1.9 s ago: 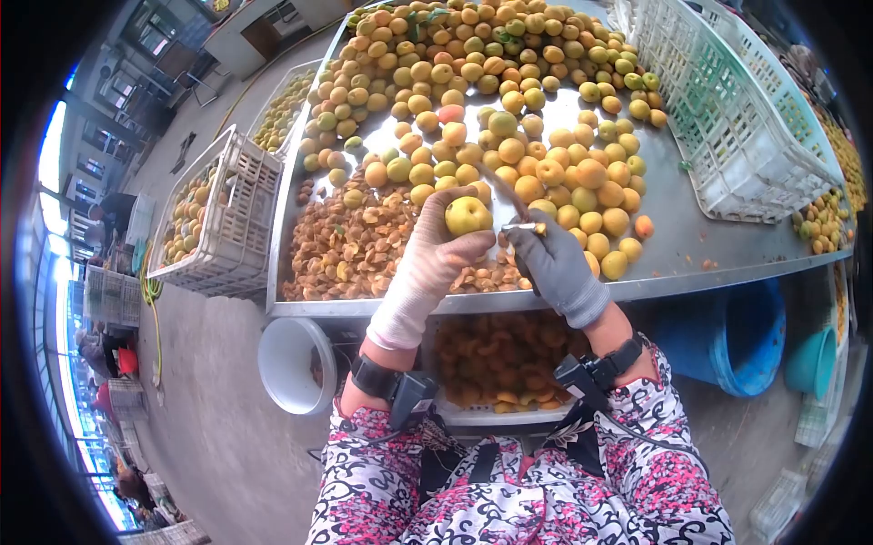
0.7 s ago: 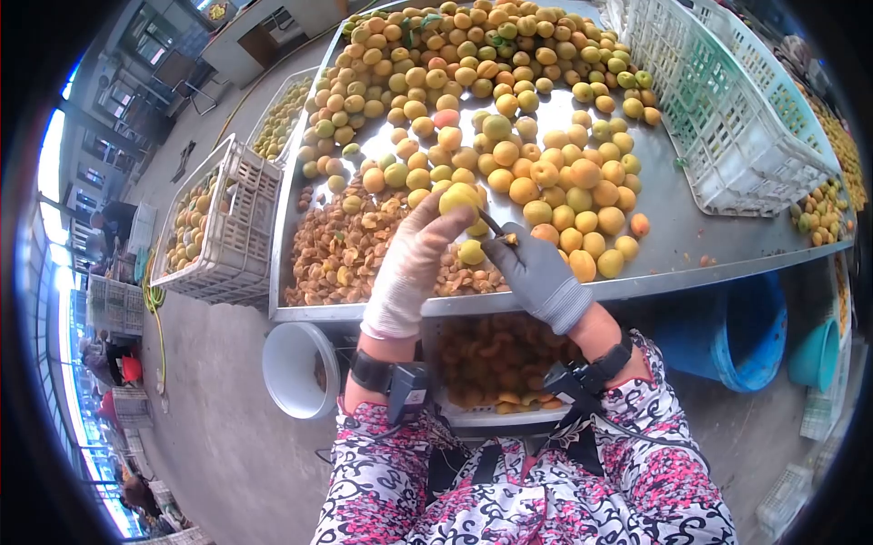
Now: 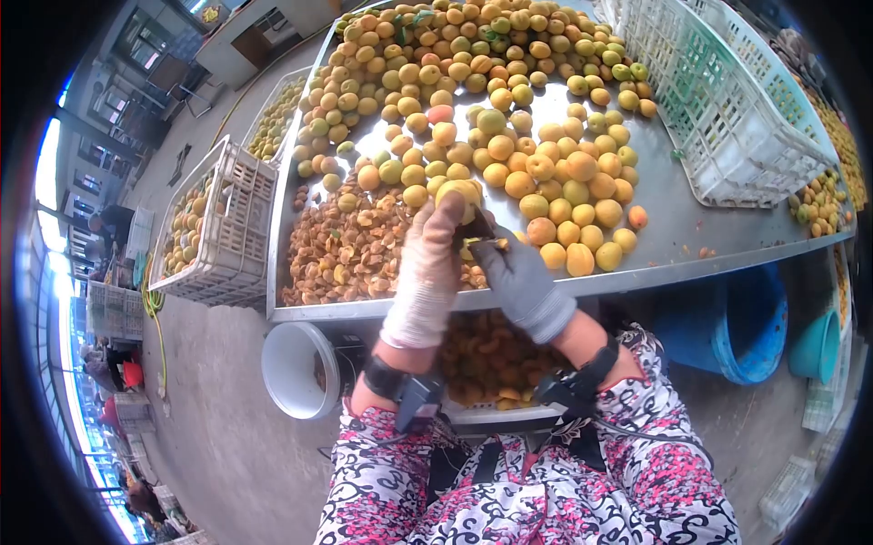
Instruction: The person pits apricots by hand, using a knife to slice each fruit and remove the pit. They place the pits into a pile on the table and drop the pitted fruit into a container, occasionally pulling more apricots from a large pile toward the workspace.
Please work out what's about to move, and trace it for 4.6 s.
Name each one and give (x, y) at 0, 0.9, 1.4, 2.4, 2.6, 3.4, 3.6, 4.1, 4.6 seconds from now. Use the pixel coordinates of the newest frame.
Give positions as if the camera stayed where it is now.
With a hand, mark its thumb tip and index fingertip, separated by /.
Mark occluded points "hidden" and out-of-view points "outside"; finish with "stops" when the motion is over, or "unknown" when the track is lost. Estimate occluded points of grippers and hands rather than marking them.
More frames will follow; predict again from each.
red-handled curved knife: (490, 232) (482, 236) (537, 207) (549, 194) (549, 196) (521, 202) (607, 171) (593, 219) (616, 188)
yellow apricot: (457, 200) (461, 208) (453, 213) (531, 221) (532, 220) (492, 254) (498, 253) (518, 262) (524, 260)
apricot half without pit: hidden hidden hidden (454, 232) (484, 315) hidden hidden hidden hidden
left hand: (453, 196)/(470, 189) (444, 188)/(474, 199) (465, 206)/(458, 182) (429, 202)/(482, 211) (488, 307)/(505, 285) (490, 230)/(502, 227) (494, 226)/(508, 224) (507, 228)/(525, 240) (510, 226)/(527, 236)
right hand: (479, 245)/(478, 239) (468, 247)/(471, 239) (517, 209)/(507, 233) (557, 184)/(525, 214) (561, 181)/(524, 214) (492, 205)/(503, 202) (592, 158)/(582, 196) (534, 208)/(537, 206) (582, 157)/(579, 208)

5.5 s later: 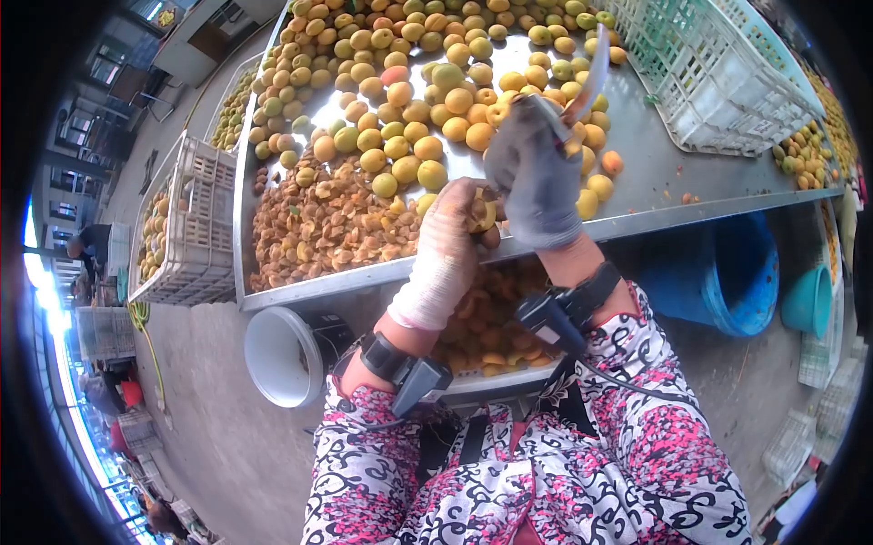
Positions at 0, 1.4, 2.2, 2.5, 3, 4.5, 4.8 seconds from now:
red-handled curved knife: (563, 125) (582, 111) (463, 165) (462, 163) (471, 170) (499, 145) (493, 146)
yellow apricot: (480, 211) (463, 199) (400, 174) (412, 167) (434, 178) hidden hidden
yellow-green apricot: (431, 176) (431, 176) hidden hidden hidden (447, 159) (426, 163)
left hand: (464, 181)/(487, 191) (451, 170)/(469, 172) (387, 154)/(401, 140) (411, 162)/(407, 134) (437, 180)/(425, 141) (430, 166)/(452, 134) (417, 173)/(439, 141)
right hand: (515, 99)/(516, 142) (512, 108)/(491, 114) (436, 188)/(434, 168) (426, 179)/(427, 185) (443, 179)/(439, 181) (475, 148)/(472, 151) (467, 157)/(461, 159)

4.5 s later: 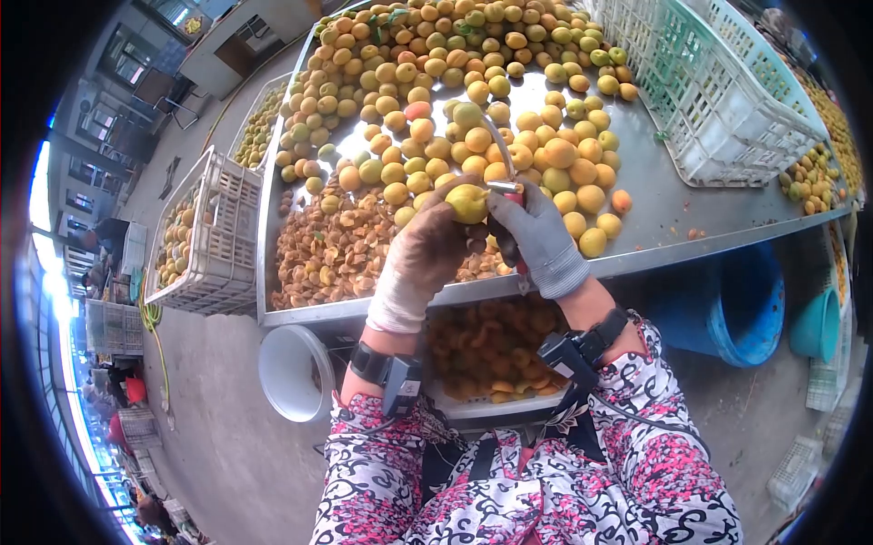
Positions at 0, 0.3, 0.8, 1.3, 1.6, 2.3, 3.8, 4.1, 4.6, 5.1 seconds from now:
red-handled curved knife: (514, 189) (508, 192) (472, 230) (469, 239) (473, 222) (470, 222) (462, 229) (462, 226) (462, 231) (493, 202)
yellow-green apricot: (467, 203) (448, 206) (424, 207) (423, 208) (428, 199) (436, 192) (435, 201) (434, 199) (432, 201) (477, 231)
left hand: (451, 209)/(472, 177) (440, 216)/(460, 184) (412, 218)/(439, 180) (413, 215)/(440, 183) (436, 209)/(438, 166) (434, 196)/(454, 181) (420, 182)/(442, 187) (418, 181)/(443, 187) (398, 186)/(428, 178) (491, 247)/(474, 200)
right hand: (492, 193)/(489, 194) (485, 201)/(479, 201) (465, 251)/(471, 235) (460, 250)/(463, 248) (465, 236)/(466, 243) (458, 233)/(453, 236) (448, 241)/(460, 230) (450, 238)/(453, 221) (451, 248)/(454, 242) (476, 204)/(464, 226)

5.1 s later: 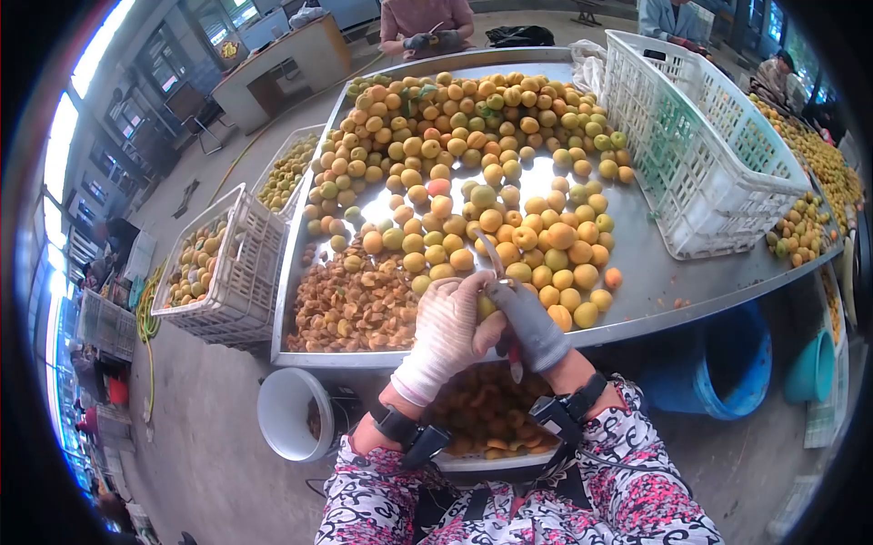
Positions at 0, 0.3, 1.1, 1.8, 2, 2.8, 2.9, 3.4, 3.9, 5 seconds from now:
red-handled curved knife: (503, 279) (512, 279) (511, 276) (503, 286) (517, 264) (507, 271) (509, 274) (533, 260) (590, 255) (469, 338)
yellow-green apricot: (488, 302) (492, 297) (487, 293) (481, 314) (502, 288) (490, 294) (486, 295) (489, 300) (508, 323) hidden
left hand: (498, 316)/(488, 277) (500, 307)/(490, 272) (492, 307)/(487, 279) (469, 291)/(472, 277) (444, 274)/(471, 273) (489, 302)/(491, 285) (488, 300)/(492, 285) (477, 286)/(493, 288) (495, 291)/(520, 300) (492, 301)/(509, 301)
right hand: (490, 280)/(478, 298) (501, 279)/(482, 298) (491, 280)/(480, 285) (489, 290)/(470, 298) (521, 261)/(488, 275) (491, 273)/(492, 281) (486, 278)/(495, 282) (510, 264)/(513, 258) (561, 243)/(552, 260) (449, 332)/(466, 324)

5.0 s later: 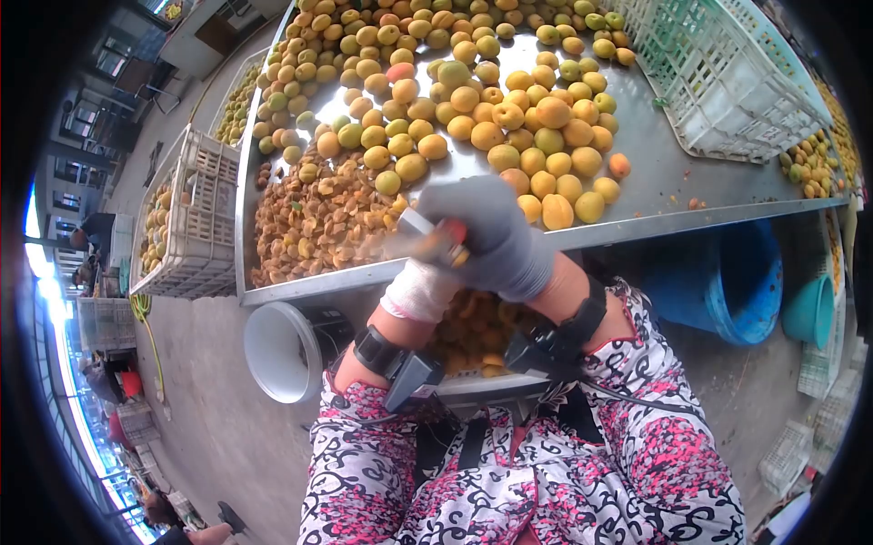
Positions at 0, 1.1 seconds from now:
red-handled curved knife: (436, 241) (488, 167)
left hand: (468, 188)/(494, 189) (445, 159)/(459, 142)
right hand: (406, 236)/(430, 222) (464, 184)/(455, 190)

